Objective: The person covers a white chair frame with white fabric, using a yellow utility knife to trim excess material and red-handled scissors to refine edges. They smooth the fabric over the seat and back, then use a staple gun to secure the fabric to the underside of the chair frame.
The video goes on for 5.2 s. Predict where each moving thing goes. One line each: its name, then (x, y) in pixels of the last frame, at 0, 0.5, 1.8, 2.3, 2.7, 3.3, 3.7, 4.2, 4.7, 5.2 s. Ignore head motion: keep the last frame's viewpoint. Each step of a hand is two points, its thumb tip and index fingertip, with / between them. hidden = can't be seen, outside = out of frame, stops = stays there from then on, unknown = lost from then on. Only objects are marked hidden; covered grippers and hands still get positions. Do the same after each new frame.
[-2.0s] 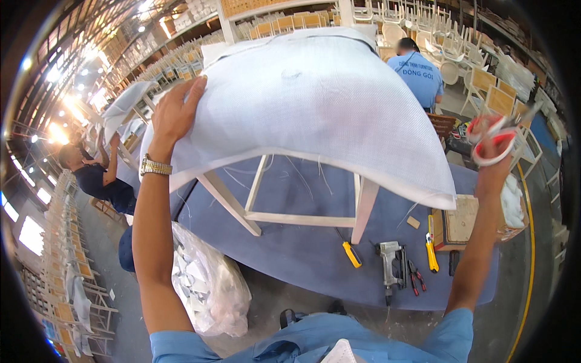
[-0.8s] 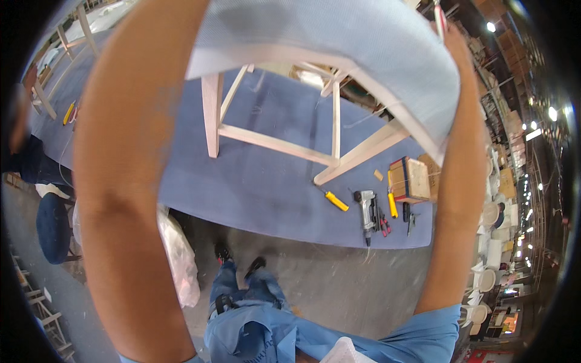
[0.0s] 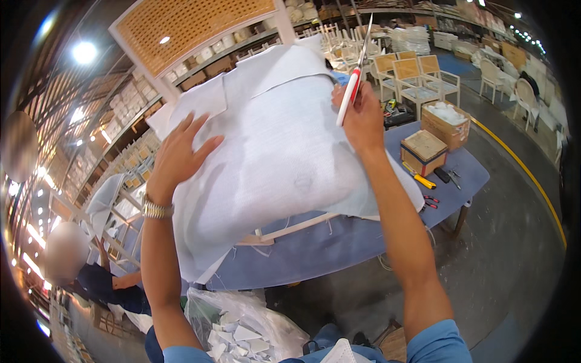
red and white handled scissors: (355, 77) (368, 122) (347, 111) (345, 121) (359, 119) (368, 137) (314, 152) (259, 152) (243, 159) (236, 159)
white upholstery fabric: (272, 150) (272, 150) (272, 150) (272, 150) (269, 166) (281, 175) (278, 174) (284, 174) (283, 175) (289, 175)
left hand: (219, 140)/(203, 118) (304, 91)/(287, 65) (181, 127)/(169, 119) (168, 147)/(167, 140) (159, 138)/(192, 122) (196, 139)/(208, 142) (201, 139)/(211, 146) (206, 144)/(215, 150) (205, 146)/(215, 153) (205, 149)/(215, 159)
right hand: (334, 89)/(343, 90) (356, 117)/(368, 116) (343, 127)/(352, 107) (340, 127)/(354, 99) (347, 131)/(359, 99) (358, 147)/(370, 113) (295, 163)/(308, 136) (232, 159)/(265, 159) (214, 169)/(253, 166) (211, 178)/(258, 173)

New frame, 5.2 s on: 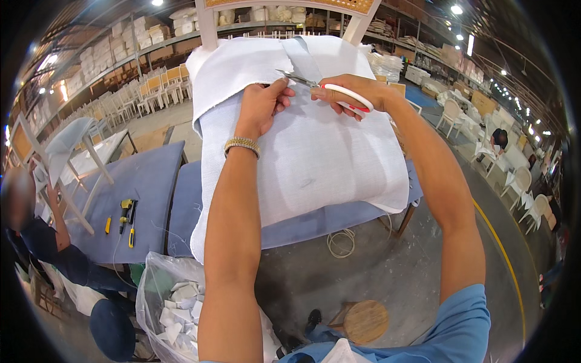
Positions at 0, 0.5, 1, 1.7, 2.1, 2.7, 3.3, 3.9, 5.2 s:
red and white handled scissors: (327, 91) (309, 85) (295, 84) (285, 63) (276, 59) (274, 64) (264, 61) (249, 61) (245, 61)
white upholstery fabric: (300, 134) (294, 138) (293, 137) (297, 142) (293, 145) (282, 148) (280, 136) (286, 134) (287, 136)
left hand: (287, 79)/(289, 89) (293, 82)/(296, 91) (293, 84)/(296, 91) (297, 84)/(298, 93) (297, 82)/(299, 92) (304, 99)/(302, 116) (235, 69)/(216, 59) (229, 71)/(213, 59) (235, 74)/(219, 61)
right hand: (311, 94)/(327, 108) (296, 84)/(314, 99) (273, 76)/(293, 98) (256, 57)/(281, 80) (248, 50)/(265, 68) (247, 58)/(264, 70) (243, 56)/(258, 68) (223, 56)/(261, 73) (224, 60)/(252, 78)

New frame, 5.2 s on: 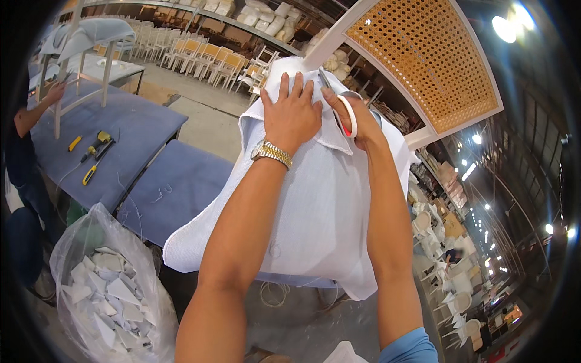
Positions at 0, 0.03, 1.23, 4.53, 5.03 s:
red and white handled scissors: (338, 103) (337, 104) (345, 128) hidden hidden
white upholstery fabric: (307, 181) (306, 183) (299, 174) (299, 134) (299, 134)
left hand: (316, 105)/(309, 81) (316, 104)/(308, 81) (311, 96)/(301, 74) (248, 280)/(235, 269) (144, 192)/(130, 180)
right hand: (325, 88)/(328, 119) (325, 88)/(328, 118) (342, 116)/(338, 139) unknown

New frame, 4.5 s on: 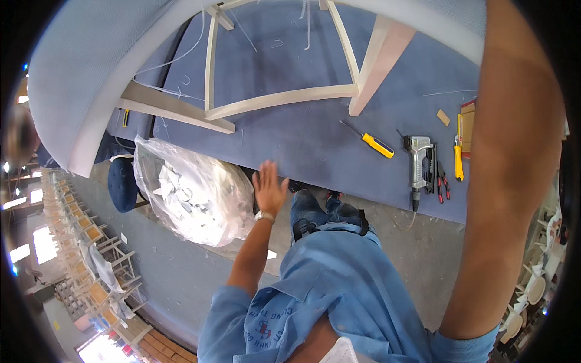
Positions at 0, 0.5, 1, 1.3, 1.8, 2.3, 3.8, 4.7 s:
left hand: (285, 179)/(269, 164) (95, 186)/(88, 181) unknown

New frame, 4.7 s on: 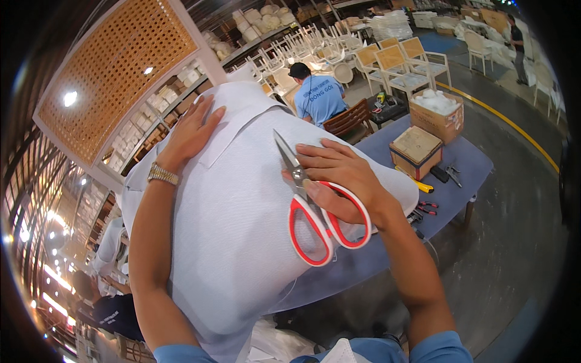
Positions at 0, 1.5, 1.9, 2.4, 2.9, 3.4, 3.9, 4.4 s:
red and white handled scissors: (311, 198) (287, 181) (268, 233) (250, 253) (237, 245) (239, 242) (240, 230) (232, 205)
white upholstery fabric: (250, 200) (256, 206) (262, 217) (266, 220) (266, 222) (263, 219) (265, 225) (270, 222)
left hand: (222, 114)/(210, 98) (203, 131)/(206, 146) (222, 149)/(222, 159) (227, 153)/(227, 159) (226, 154)/(225, 168) (223, 157)/(225, 168) (224, 162)/(220, 174) (224, 163)/(224, 171)
right hand: (308, 191)/(301, 175) (277, 167)/(281, 162) (227, 221)/(257, 225) (210, 226)/(254, 239) (186, 221)/(237, 230) (184, 228)/(239, 226) (187, 204)/(237, 214) (184, 176)/(231, 191)

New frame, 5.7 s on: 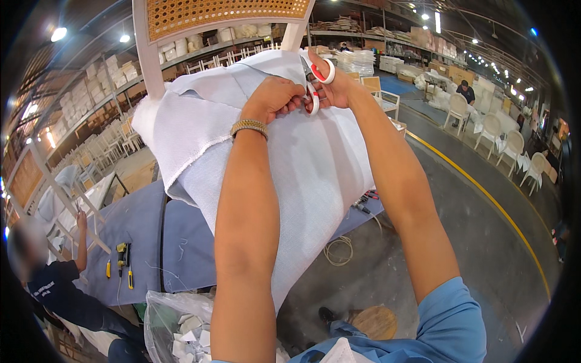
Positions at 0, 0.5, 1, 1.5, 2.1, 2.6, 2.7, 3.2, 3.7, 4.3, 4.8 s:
red and white handled scissors: (314, 80) (314, 75) (311, 72) (309, 69) (309, 69) (311, 76) (322, 98) (348, 162) (357, 190) hidden hidden
white upholstery fabric: (281, 154) (284, 155) (280, 156) (278, 157) (281, 159) (275, 164) (274, 165) (220, 146) stops
yellow utility knife: hidden hidden hidden hidden hidden hidden hidden (363, 170) (347, 167) hidden hidden
left hand: (302, 91)/(299, 97) (304, 93)/(301, 99) (305, 93)/(302, 99) (306, 93)/(300, 99) (305, 91)/(301, 99) (297, 83)/(294, 89) (290, 79)/(288, 84) (266, 99)/(257, 91) (221, 97)/(215, 96) (232, 94)/(221, 96) (250, 116)/(236, 107)
right hand: (312, 50)/(301, 83) (312, 44)/(298, 75) (308, 46)/(301, 70) (301, 44)/(298, 67) (299, 43)/(291, 63) (309, 50)/(307, 69) (324, 42)/(321, 61) (356, 135)/(358, 131) (351, 178)/(351, 175) (245, 124)/(243, 126) (232, 124)/(229, 126)

